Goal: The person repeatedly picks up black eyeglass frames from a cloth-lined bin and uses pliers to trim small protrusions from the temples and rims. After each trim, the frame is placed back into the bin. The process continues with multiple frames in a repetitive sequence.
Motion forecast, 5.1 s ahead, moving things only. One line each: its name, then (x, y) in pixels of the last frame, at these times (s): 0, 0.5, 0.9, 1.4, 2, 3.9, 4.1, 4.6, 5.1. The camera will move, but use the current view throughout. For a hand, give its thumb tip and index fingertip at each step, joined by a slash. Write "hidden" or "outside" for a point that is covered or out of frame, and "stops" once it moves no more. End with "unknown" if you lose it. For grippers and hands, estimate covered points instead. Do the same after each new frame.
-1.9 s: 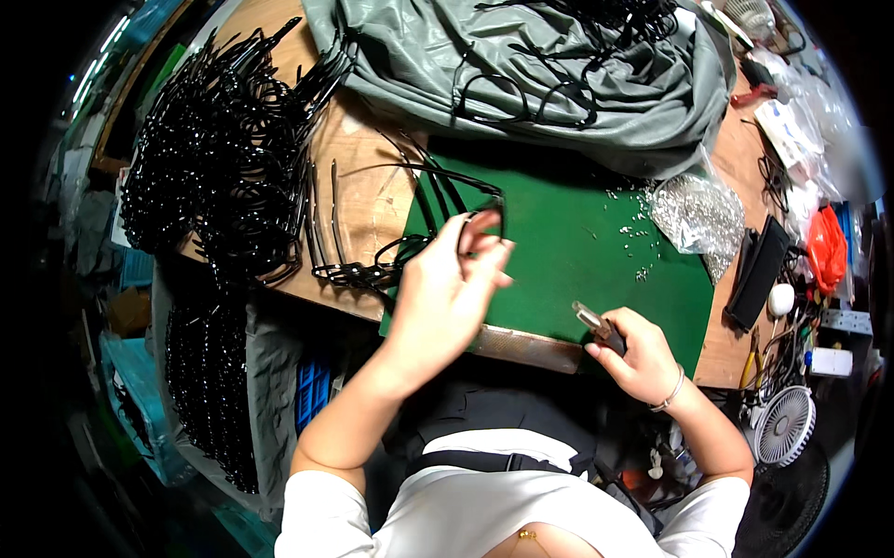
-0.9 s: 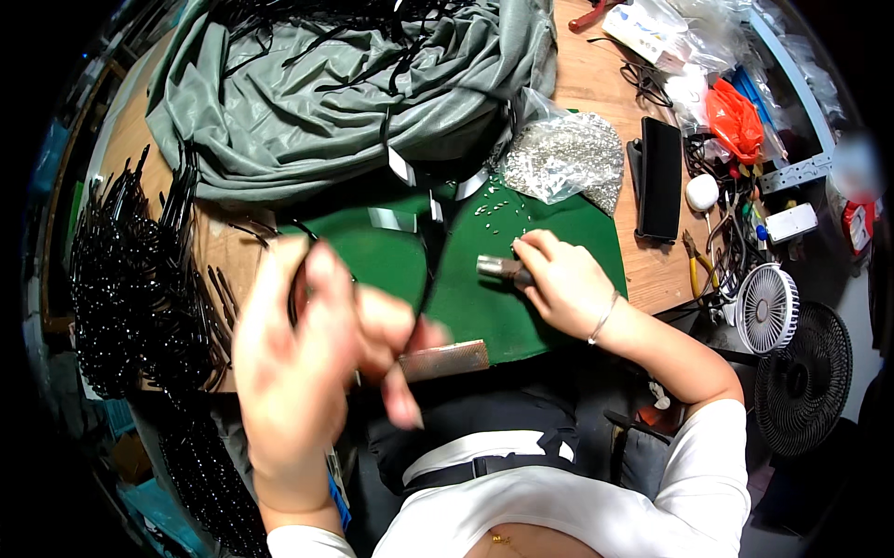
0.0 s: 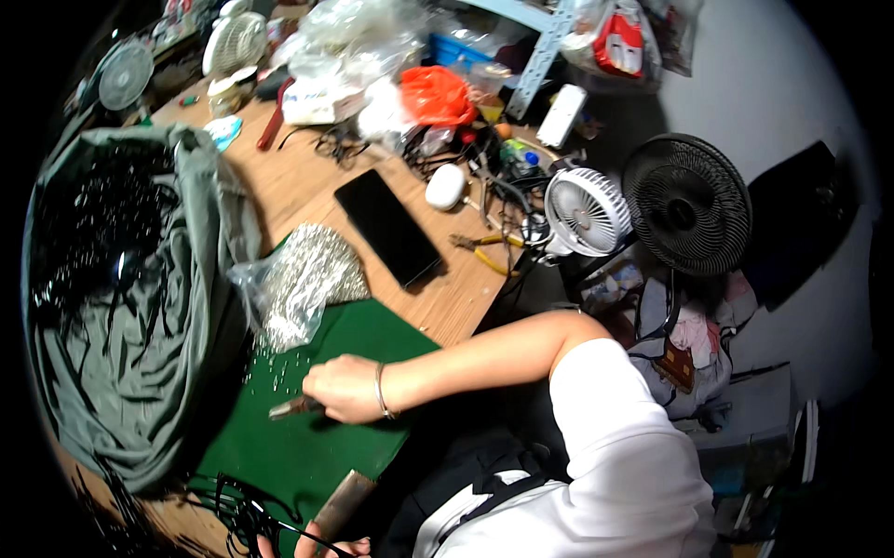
metal pliers with dark handles: (298, 406) (333, 469) (330, 459) (339, 485) (378, 515) (317, 465) (301, 474) (370, 503) (364, 517)
black eyeglass frame: (286, 527) (268, 509) (266, 503) (263, 516) (275, 508) (329, 524) (329, 531) outside outside
left hand: (366, 536)/(260, 526) (365, 514)/(262, 518) (362, 502)/(268, 517) (360, 543)/(261, 522) (357, 542)/(264, 519) (378, 524)/(325, 505) (378, 532)/(331, 506) outside/(340, 531) outside/(348, 539)
right hand: (330, 405)/(323, 395) (341, 506)/(339, 495) (333, 499)/(337, 488) (359, 525)/(352, 512) (387, 534)/(396, 500) (317, 503)/(322, 495) (308, 507)/(323, 504) (377, 530)/(387, 510) (376, 543)/(387, 516)

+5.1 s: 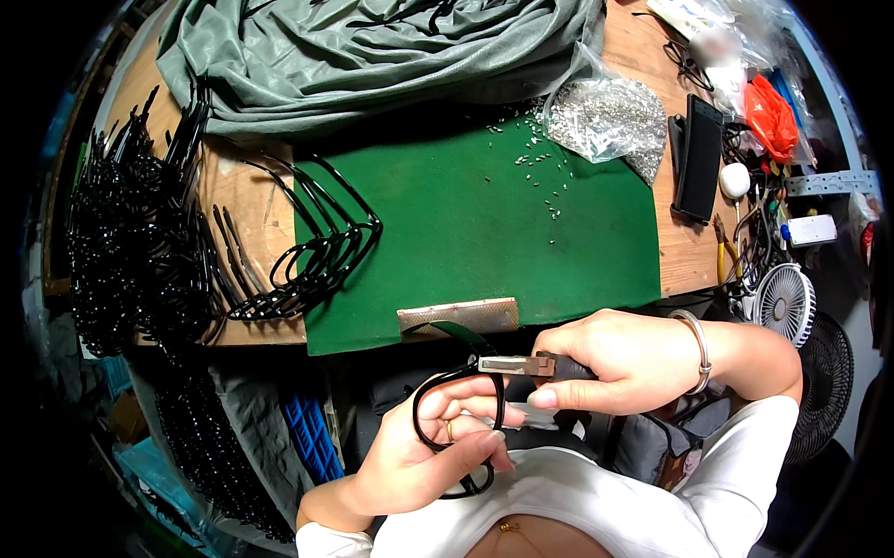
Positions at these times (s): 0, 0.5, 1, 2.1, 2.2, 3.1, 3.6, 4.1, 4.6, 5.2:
metal pliers with dark handles: (538, 365) (531, 355) (534, 268) (538, 264) (531, 260) (546, 248) (563, 226) (554, 223) outside outside
black eyeglass frame: (461, 416) (463, 411) (431, 366) hidden hidden hidden hidden hidden hidden hidden
nested stack of black eyeglass frames: (303, 268) (303, 268) (303, 268) (372, 354) (328, 348) (175, 254) hidden hidden hidden hidden
left hand: (485, 442)/(496, 375) (489, 429)/(492, 364) (461, 396)/(450, 328) (392, 396)/(383, 380) (354, 397)/(341, 374) (206, 358)/(149, 305) (513, 46)/(546, 21) outside outside outside
right hand: (540, 406)/(552, 381) (534, 394)/(553, 360) (529, 296)/(533, 274) (536, 288)/(540, 269) (533, 283)/(537, 265) (532, 271)/(535, 257) (549, 246)/(543, 253) (547, 247)/(536, 250) outside outside

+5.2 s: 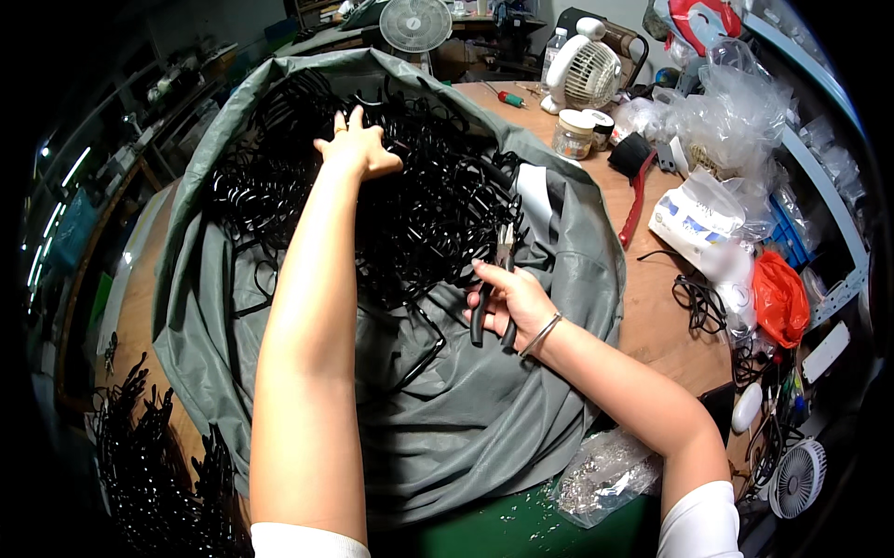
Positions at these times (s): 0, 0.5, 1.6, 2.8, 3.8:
metal pliers with dark handles: (499, 279) (467, 357) outside (556, 553) outside
tangled bunch of black eyeglass frames: (412, 209) (390, 249) (408, 485) stops
left hand: (391, 164)/(376, 133) (333, 214)/(324, 207) outside outside outside
right hand: (476, 262)/(480, 274) (423, 388)/(422, 387) outside outside/(565, 554) outside

